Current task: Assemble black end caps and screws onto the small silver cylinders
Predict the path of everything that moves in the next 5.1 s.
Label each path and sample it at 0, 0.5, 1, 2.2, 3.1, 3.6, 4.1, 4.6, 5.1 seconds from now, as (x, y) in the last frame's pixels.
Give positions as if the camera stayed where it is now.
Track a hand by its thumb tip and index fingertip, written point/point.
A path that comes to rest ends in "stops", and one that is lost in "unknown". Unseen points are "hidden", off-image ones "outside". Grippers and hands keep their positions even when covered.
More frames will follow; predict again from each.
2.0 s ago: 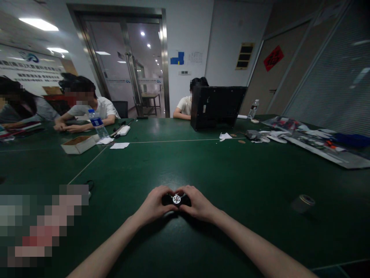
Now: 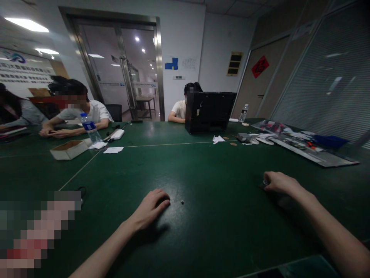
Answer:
small dark screw: (183, 202) (183, 202) hidden (173, 203) hidden hidden hidden hidden hidden
right hand: (267, 188)/(266, 182) (238, 184)/(237, 175) (182, 203)/(180, 203) (174, 204)/(175, 201) (275, 175)/(271, 174) (276, 179)/(271, 178) stops

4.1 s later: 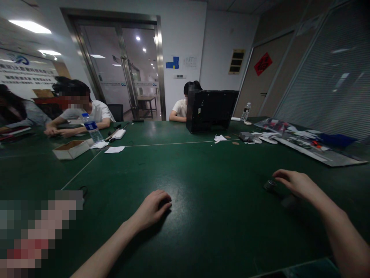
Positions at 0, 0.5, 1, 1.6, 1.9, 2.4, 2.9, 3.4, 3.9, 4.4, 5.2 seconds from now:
long silver cylinder: (290, 202) (290, 202) (290, 202) (290, 202) (290, 202) (292, 200) (214, 199) (175, 205) (173, 205) stops
left hand: (170, 204)/(172, 204) (170, 204)/(172, 204) (171, 204)/(172, 204) (171, 204)/(172, 204) (170, 204)/(172, 204) (170, 204)/(172, 204) (171, 205)/(171, 205) (169, 201)/(171, 201) (173, 212)/(172, 203) (174, 212)/(172, 205) (174, 208)/(172, 203)
right hand: (278, 178)/(275, 177) (280, 180)/(274, 179) (280, 181)/(274, 180) (278, 184)/(274, 180) (282, 183)/(281, 178) (290, 201)/(292, 192) (215, 208)/(211, 196) (177, 218)/(172, 199) (174, 218)/(173, 203) (174, 219)/(170, 200) (172, 215)/(172, 197)

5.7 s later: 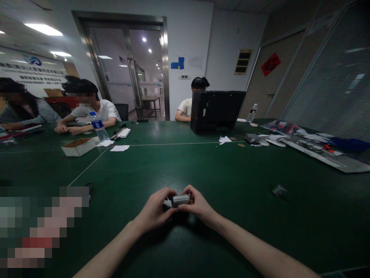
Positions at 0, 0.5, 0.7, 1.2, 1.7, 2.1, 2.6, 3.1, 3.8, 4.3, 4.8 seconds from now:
long silver cylinder: (181, 200) (181, 202) (181, 203) (181, 202) (184, 206) (185, 207) (187, 211) (183, 208) (183, 211) stops
left hand: (175, 209)/(178, 200) (176, 211)/(177, 200) (176, 211)/(178, 200) (176, 209)/(179, 200) (181, 213)/(180, 203) (183, 218)/(184, 209) (184, 223)/(183, 214) (182, 218)/(184, 206) (182, 210)/(187, 211) (184, 217)/(187, 211) (183, 213)/(185, 208)
right hand: (179, 210)/(184, 197) (179, 210)/(183, 199) (180, 211)/(183, 199) (183, 211)/(183, 199) (185, 213)/(184, 200) (186, 218)/(187, 206) (182, 222)/(184, 209) (183, 218)/(184, 207) (182, 206)/(188, 211) (183, 206)/(188, 210) (183, 220)/(186, 210)

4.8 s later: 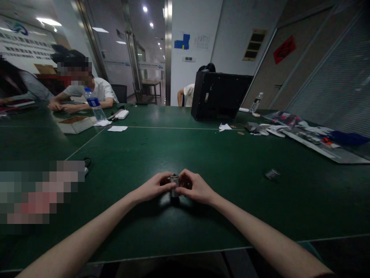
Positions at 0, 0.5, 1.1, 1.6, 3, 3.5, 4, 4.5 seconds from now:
small dark screw: hidden hidden hidden hidden (176, 181) (182, 181) (183, 186) hidden
left hand: (177, 185)/(178, 183) (176, 190)/(179, 181) (175, 184)/(176, 176) (176, 186)/(176, 182) (180, 192)/(180, 184) (177, 191)/(177, 181) (173, 192)/(176, 181) (173, 191)/(172, 183)
right hand: (176, 192)/(179, 184) (180, 190)/(180, 180) (178, 187)/(178, 174) (175, 195)/(172, 172) (177, 181)/(178, 182) (183, 179)/(183, 180) (185, 190)/(182, 185) (176, 193)/(174, 181)

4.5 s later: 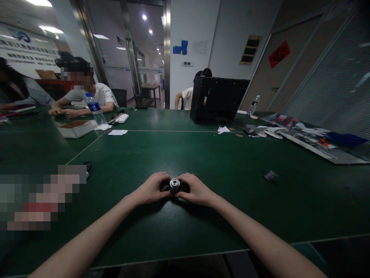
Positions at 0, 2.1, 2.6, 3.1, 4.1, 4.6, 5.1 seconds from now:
long silver cylinder: (175, 186) (312, 206) stops
small dark screw: hidden (185, 189) (183, 189) (174, 190) stops
right hand: (177, 196)/(174, 183) (286, 195)/(307, 183) (185, 195)/(179, 186) (176, 193)/(175, 187) (177, 194)/(176, 182) (176, 196)/(176, 184) (176, 192)/(177, 182)

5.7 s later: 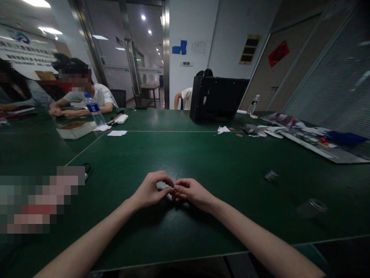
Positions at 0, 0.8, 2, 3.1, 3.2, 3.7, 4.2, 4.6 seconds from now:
short silver cylinder: (271, 176) (271, 176) (271, 176) (271, 176) (271, 176) (237, 176) (200, 177) (178, 190)
small dark screw: (174, 189) (210, 191) (319, 200) hidden hidden hidden hidden hidden
right hand: (175, 187)/(173, 190) (214, 193)/(210, 189) (324, 205)/(325, 204) (298, 181)/(302, 178) (278, 173)/(291, 166) (266, 173)/(276, 170) (198, 182)/(194, 162) (179, 199)/(173, 172)

